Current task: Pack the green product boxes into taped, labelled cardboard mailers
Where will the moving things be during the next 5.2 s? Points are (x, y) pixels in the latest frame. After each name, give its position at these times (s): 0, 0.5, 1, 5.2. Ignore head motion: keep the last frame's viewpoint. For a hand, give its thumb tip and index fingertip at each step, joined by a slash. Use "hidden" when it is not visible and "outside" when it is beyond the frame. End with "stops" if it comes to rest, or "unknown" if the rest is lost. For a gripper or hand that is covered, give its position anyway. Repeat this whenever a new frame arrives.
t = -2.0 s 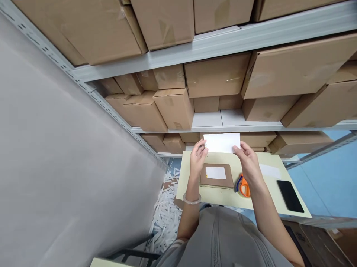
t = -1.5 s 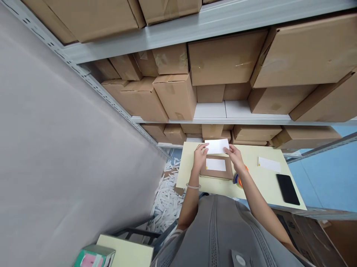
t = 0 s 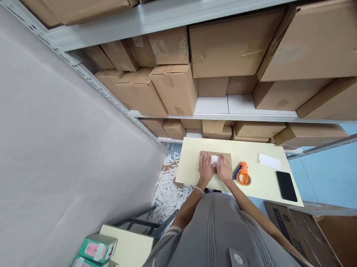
left hand: (212, 165)/(211, 156) (211, 164)/(210, 155) (208, 163)/(207, 154) (281, 234)/(283, 239)
right hand: (218, 163)/(219, 157) (216, 166)/(219, 157) (218, 166)/(222, 157) (295, 198)/(291, 187)

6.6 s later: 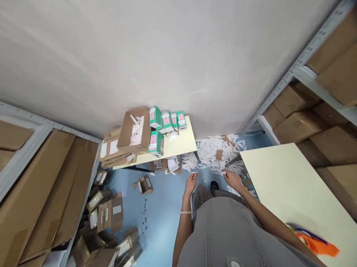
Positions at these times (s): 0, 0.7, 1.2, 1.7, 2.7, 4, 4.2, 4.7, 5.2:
green product box: (156, 142) (156, 142) (156, 144) (158, 144) (243, 174) (287, 205) (288, 205) (289, 206) (293, 207)
left hand: (197, 175)/(198, 176) (148, 150)/(147, 152) (150, 149)/(152, 150) (157, 150)/(157, 150) (237, 189)/(232, 171) (284, 208)/(284, 201) (281, 207)/(285, 201) (284, 211)/(287, 203) (299, 224)/(310, 214)
right hand: (225, 176)/(222, 172) (163, 149)/(160, 147) (151, 150)/(155, 146) (155, 145)/(160, 144) (242, 189)/(244, 187) (286, 219)/(282, 210) (287, 221)/(285, 213) outside outside

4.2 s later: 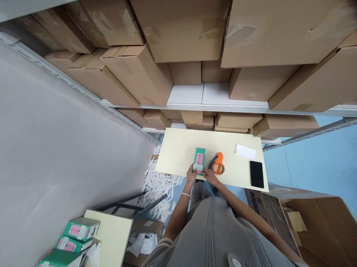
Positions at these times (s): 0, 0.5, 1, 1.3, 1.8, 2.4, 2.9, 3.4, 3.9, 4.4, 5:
left hand: (197, 170)/(195, 163) (198, 171)/(195, 164) (207, 167)/(203, 156) (207, 167)/(203, 157) (207, 167)/(203, 156) (206, 169)/(197, 158) (206, 171)/(196, 159) (206, 171)/(197, 159) (205, 171)/(197, 159) (206, 171)/(197, 160) (202, 170)/(197, 161)
right hand: (204, 174)/(200, 171) (249, 176)/(249, 168) (257, 181)/(256, 171) (257, 177)/(261, 171) (251, 174)/(262, 171) (251, 175)/(262, 173) (255, 176)/(263, 172) (265, 178)/(260, 168) (266, 184)/(262, 173) (240, 170)/(235, 160) (205, 168)/(202, 159)

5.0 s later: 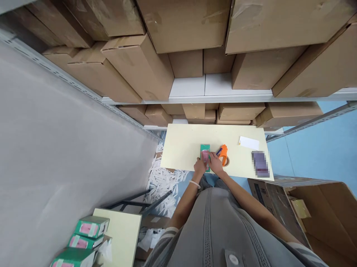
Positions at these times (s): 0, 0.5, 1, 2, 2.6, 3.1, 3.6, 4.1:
green product box: (205, 156) (204, 155) (203, 150) stops
right hand: (210, 159)/(206, 151) (208, 164)/(209, 157) (205, 151)/(205, 150) (208, 148)/(207, 145) (209, 156)/(202, 146) (211, 154)/(211, 146) (207, 155)/(210, 142) (207, 155)/(204, 141)

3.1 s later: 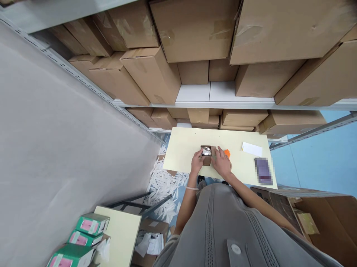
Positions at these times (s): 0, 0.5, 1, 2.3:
left hand: (203, 157)/(203, 148) (204, 157)/(203, 148) (208, 155)/(206, 148) (208, 146)/(202, 135)
right hand: (213, 158)/(214, 150) (210, 159)/(213, 146) (210, 158)/(207, 145) (206, 156)/(208, 145)

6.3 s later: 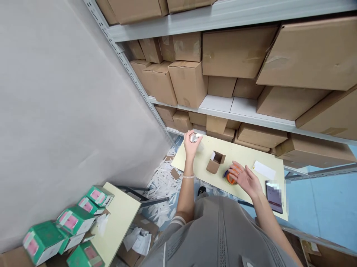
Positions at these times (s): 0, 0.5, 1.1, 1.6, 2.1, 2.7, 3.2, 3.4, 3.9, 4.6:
green product box: (215, 162) (215, 162) (215, 162) (215, 162) (220, 163) (228, 151) (226, 156) (222, 164) (221, 167) (221, 169)
white bottle with silver lid: (194, 139) (197, 151) (197, 151) (197, 151) (197, 151) (197, 151) (197, 151) (197, 151) (197, 152) (215, 154)
left hand: (202, 139)/(195, 132) (200, 153)/(199, 149) (199, 153)/(197, 145) (215, 158)/(211, 150) unknown
right hand: (244, 164)/(232, 163) (242, 174)/(233, 173) (243, 178)/(235, 176) (226, 160)/(229, 155) (227, 159)/(223, 159) (241, 149)/(234, 149) (233, 153)/(228, 151) (226, 159)/(223, 156) (225, 162)/(222, 161) (224, 164)/(221, 165)

